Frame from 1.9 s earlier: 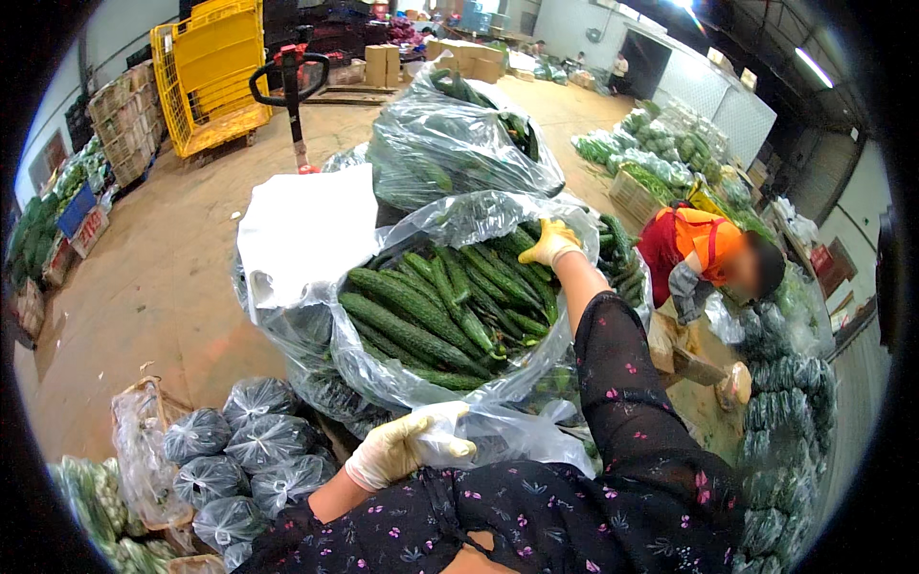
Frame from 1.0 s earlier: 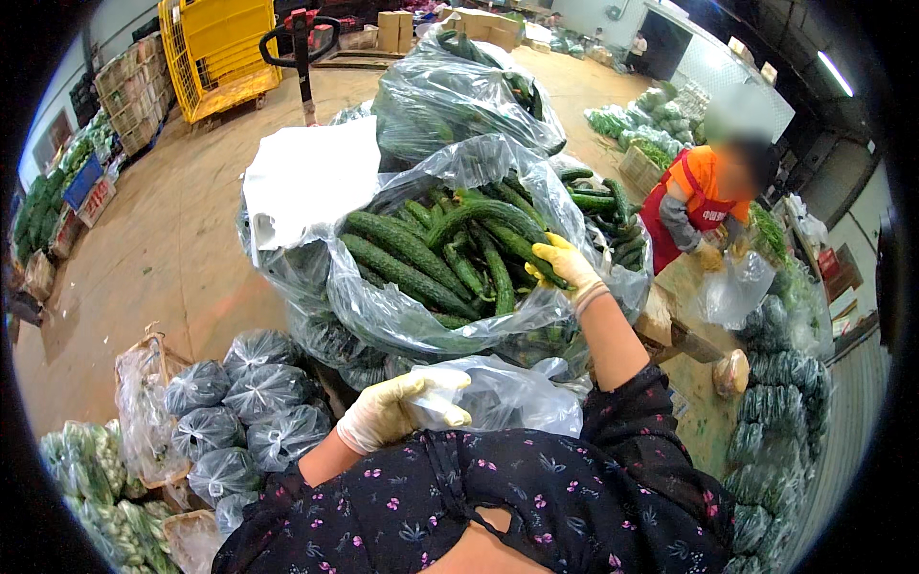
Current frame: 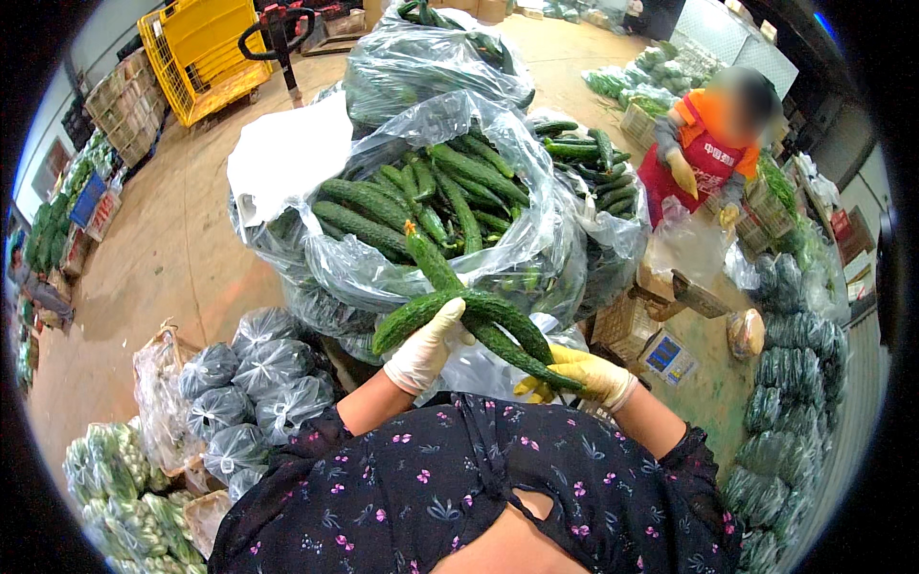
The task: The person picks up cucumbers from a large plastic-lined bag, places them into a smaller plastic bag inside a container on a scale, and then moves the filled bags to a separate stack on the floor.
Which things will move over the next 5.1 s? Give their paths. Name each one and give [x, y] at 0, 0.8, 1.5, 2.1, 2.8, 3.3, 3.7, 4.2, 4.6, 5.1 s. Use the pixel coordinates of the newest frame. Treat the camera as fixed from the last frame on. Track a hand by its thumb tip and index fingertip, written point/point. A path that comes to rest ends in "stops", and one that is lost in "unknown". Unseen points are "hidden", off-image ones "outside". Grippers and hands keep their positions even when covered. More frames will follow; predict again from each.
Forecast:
small translucent plastic bag: [495, 369] [503, 382] [507, 372] [500, 345] [457, 323] [440, 314] [443, 323] [427, 320] [410, 353] [410, 353]
pair of cucumbers, one curved: [471, 304] [522, 279] [556, 312] [504, 346] [504, 338] hidden hidden hidden hidden hidden
green cucumber: [481, 174] [481, 174] [481, 174] [481, 174] [468, 196] [517, 349] [493, 348] hidden hidden hidden
green cucumber: hidden hidden hidden hidden hidden [449, 166] [449, 166] [434, 176] [389, 195] [285, 318]
left hand: [453, 297]/[471, 284] [507, 298]/[497, 262] [427, 291]/[475, 276] [401, 335]/[443, 305] [408, 331]/[453, 305] [392, 295]/[452, 274] [406, 319]/[451, 307] [398, 329]/[433, 321] [358, 282]/[378, 273] [332, 320]/[346, 301]
right hand: [541, 373]/[517, 348] [529, 346]/[524, 295] [518, 350]/[494, 313] [549, 369]/[534, 342] [510, 224]/[496, 221] [568, 363]/[559, 334] [451, 212]/[449, 185] [467, 188]/[462, 178] [484, 245]/[471, 223] [384, 367]/[357, 342]

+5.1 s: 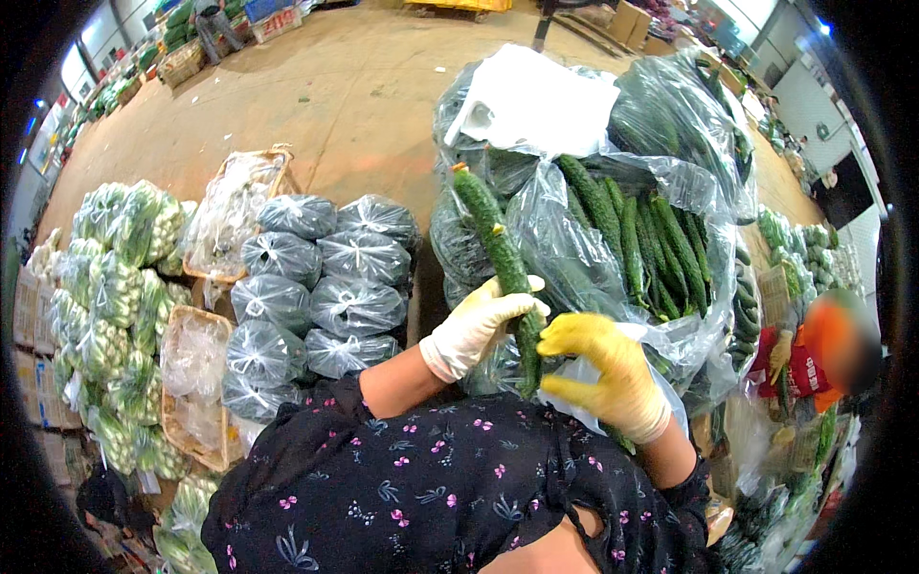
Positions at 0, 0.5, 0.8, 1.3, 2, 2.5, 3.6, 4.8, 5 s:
small translucent plastic bag: [582, 402] [582, 402] [582, 402] [582, 402] [642, 427] [635, 418] [591, 391] stops
green cucumber: [505, 265] [532, 227] [499, 168] [494, 168] [755, 417] [614, 437] hidden hidden hidden
cucumber with a damaged tip: hidden hidden hidden hidden hidden [686, 247] [680, 303] [361, 287] [192, 294]
left hand: [531, 295]/[542, 282] [550, 249]/[557, 250] [517, 175]/[531, 178] [520, 192]/[521, 187] [614, 391]/[607, 368] [594, 370]/[604, 350] [640, 302]/[641, 296] [312, 303]/[320, 282] [203, 305]/[205, 302]
right hand: [556, 375]/[560, 341] [541, 206]/[553, 206] [497, 137]/[514, 94] [514, 232]/[528, 172] [668, 436]/[683, 404] [694, 316]/[701, 297] [698, 371]/[668, 365] [628, 355]/[613, 324] [639, 366]/[631, 334]

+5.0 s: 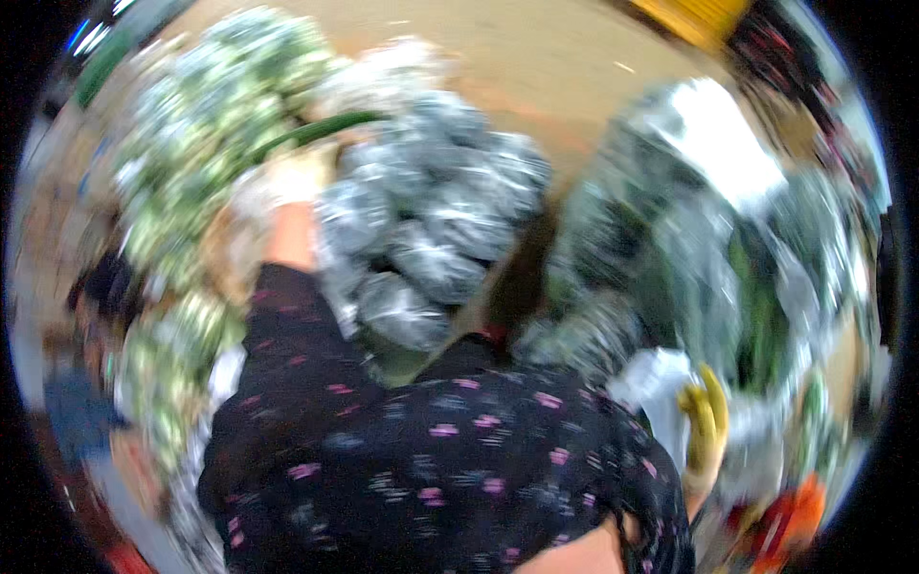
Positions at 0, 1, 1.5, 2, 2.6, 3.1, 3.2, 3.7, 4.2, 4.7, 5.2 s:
small translucent plastic bag: [653, 395] [667, 414] [667, 426] [673, 421] [676, 421] [690, 426] [691, 423] [696, 453] [697, 428] [689, 439] [720, 395]
dark green cucumber: hidden hidden hidden hidden hidden [775, 338] [777, 342] [786, 486] [693, 465] [696, 449] [721, 421]
pair of green cucumbers: hidden hidden hidden hidden hidden hidden hidden hidden hidden [800, 362] [763, 322]
left hand: [325, 144]/[327, 144] [670, 366]/[657, 360] [647, 368]/[642, 381] [655, 366]/[633, 357] [664, 349]/[656, 367] [687, 361]/[685, 381] [687, 366]/[686, 382] [720, 416]/[722, 399] [764, 320]/[755, 344] [714, 380]/[713, 361] [715, 347]/[706, 351]
right hand: [703, 402]/[705, 373] [724, 336]/[721, 328] [754, 350]/[767, 342] [740, 357]/[776, 338] [754, 367]/[763, 359] [749, 349]/[752, 356] [754, 364]/[754, 365] [724, 486]/[743, 435] [657, 489]/[694, 466] [668, 493]/[693, 461] [738, 348]/[754, 343]

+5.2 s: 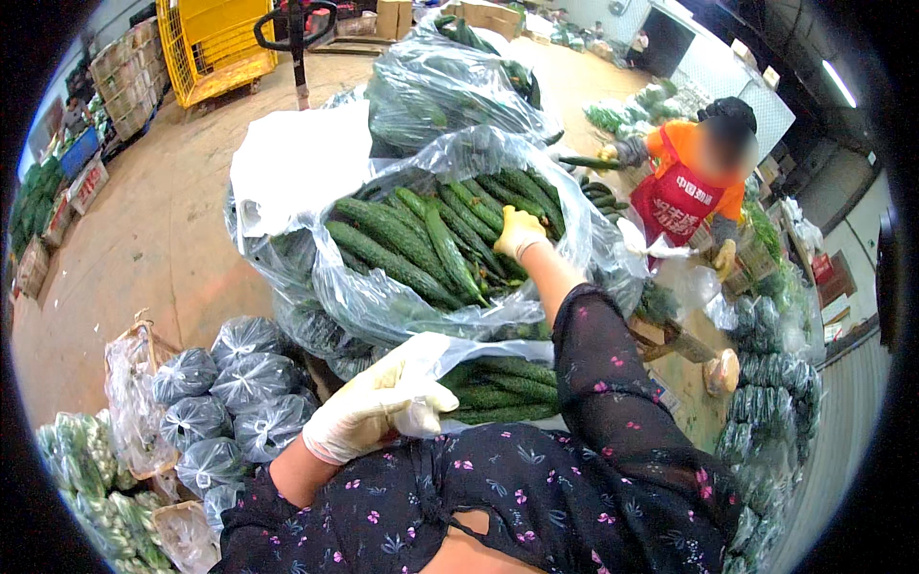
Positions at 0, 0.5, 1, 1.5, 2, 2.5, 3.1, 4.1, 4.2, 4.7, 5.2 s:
small translucent plastic bag: [488, 380] [512, 391] [528, 391] [507, 381] [484, 373] [523, 381] [530, 399] [530, 389] [532, 389] [518, 380] [504, 378]
pair of green cucumbers: [495, 204] [535, 227] [519, 399] [510, 405] [510, 405] [510, 405] [510, 405] hidden hidden hidden hidden
cucumber with a yellow blossom: hidden hidden hidden [484, 220] [476, 212] [565, 237] [642, 370] [547, 369] [547, 369] hidden hidden
left hand: [417, 394]/[447, 351] [425, 374]/[450, 359] [383, 367]/[434, 322] [396, 381]/[444, 329] [384, 378]/[429, 330] [398, 369]/[438, 316] [384, 363]/[429, 317] [407, 402]/[456, 330] [405, 394]/[453, 328] [427, 413]/[445, 404] [411, 389]/[444, 388]
right hand: [507, 238]/[514, 215] [557, 281]/[533, 268] [561, 413]/[550, 382] [493, 263]/[498, 226] [486, 253]/[491, 218] [636, 320]/[607, 258] [709, 449]/[666, 360] [602, 419]/[597, 381] [600, 431]/[583, 395] [527, 256]/[520, 246] [519, 257]/[515, 249]

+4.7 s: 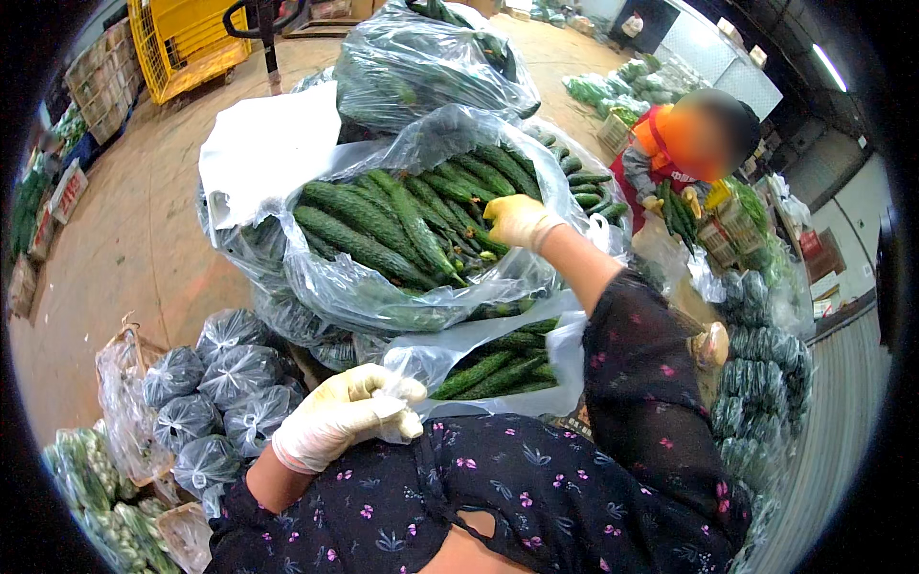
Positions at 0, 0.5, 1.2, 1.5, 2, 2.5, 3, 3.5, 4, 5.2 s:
small translucent plastic bag: [488, 362] [472, 360] [478, 362] [479, 361] [453, 359] [480, 364] [486, 374] [505, 346] [478, 329] [464, 333]
pair of long cucumbers: hidden [468, 218] [498, 199] [455, 200] [446, 204] [519, 197] [468, 364] [477, 341] [477, 341] hidden
left hand: [394, 402]/[415, 390] [376, 378]/[412, 373] [376, 373]/[415, 351] [390, 366]/[419, 373] [363, 369]/[394, 366] [367, 353]/[400, 305] [349, 382]/[402, 307] [353, 378]/[445, 281] [347, 367]/[421, 310] [344, 353]/[407, 308]
right hand: [496, 230]/[489, 220] [489, 231]/[486, 223] [528, 208]/[515, 204] [489, 215]/[479, 205] [464, 237]/[454, 217] [546, 298]/[517, 241] [539, 382]/[516, 359] [618, 333]/[611, 302] [528, 178]/[541, 131] [511, 105]/[517, 93]

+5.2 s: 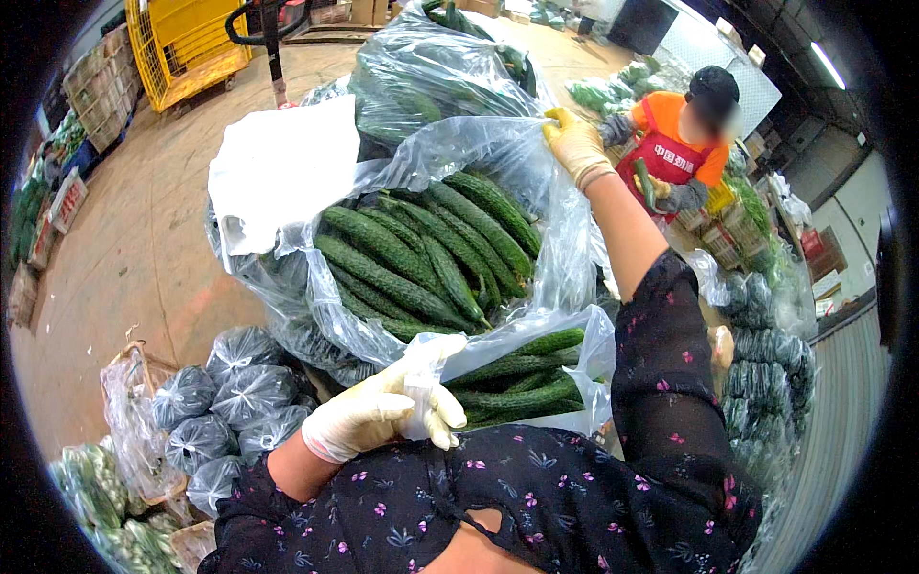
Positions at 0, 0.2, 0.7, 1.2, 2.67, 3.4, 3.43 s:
small translucent plastic bag: [517, 376] [511, 373] [505, 378] [505, 377] [535, 417] [527, 393] [532, 394]
dark green cucumbers: [491, 215] [491, 215] [482, 206] [484, 199] [636, 320] [572, 400] [572, 400]
left hand: [404, 408]/[451, 347] [399, 402]/[448, 344] [395, 402]/[446, 349] [394, 393]/[452, 345] [416, 416]/[460, 339] [401, 436]/[465, 353] [406, 442]/[471, 357]
right hand: [540, 125]/[545, 111] [499, 167]/[492, 130] [500, 240]/[502, 216] [507, 230]/[501, 215] [572, 354]/[562, 322] [586, 356]/[586, 341] [592, 354]/[595, 343]

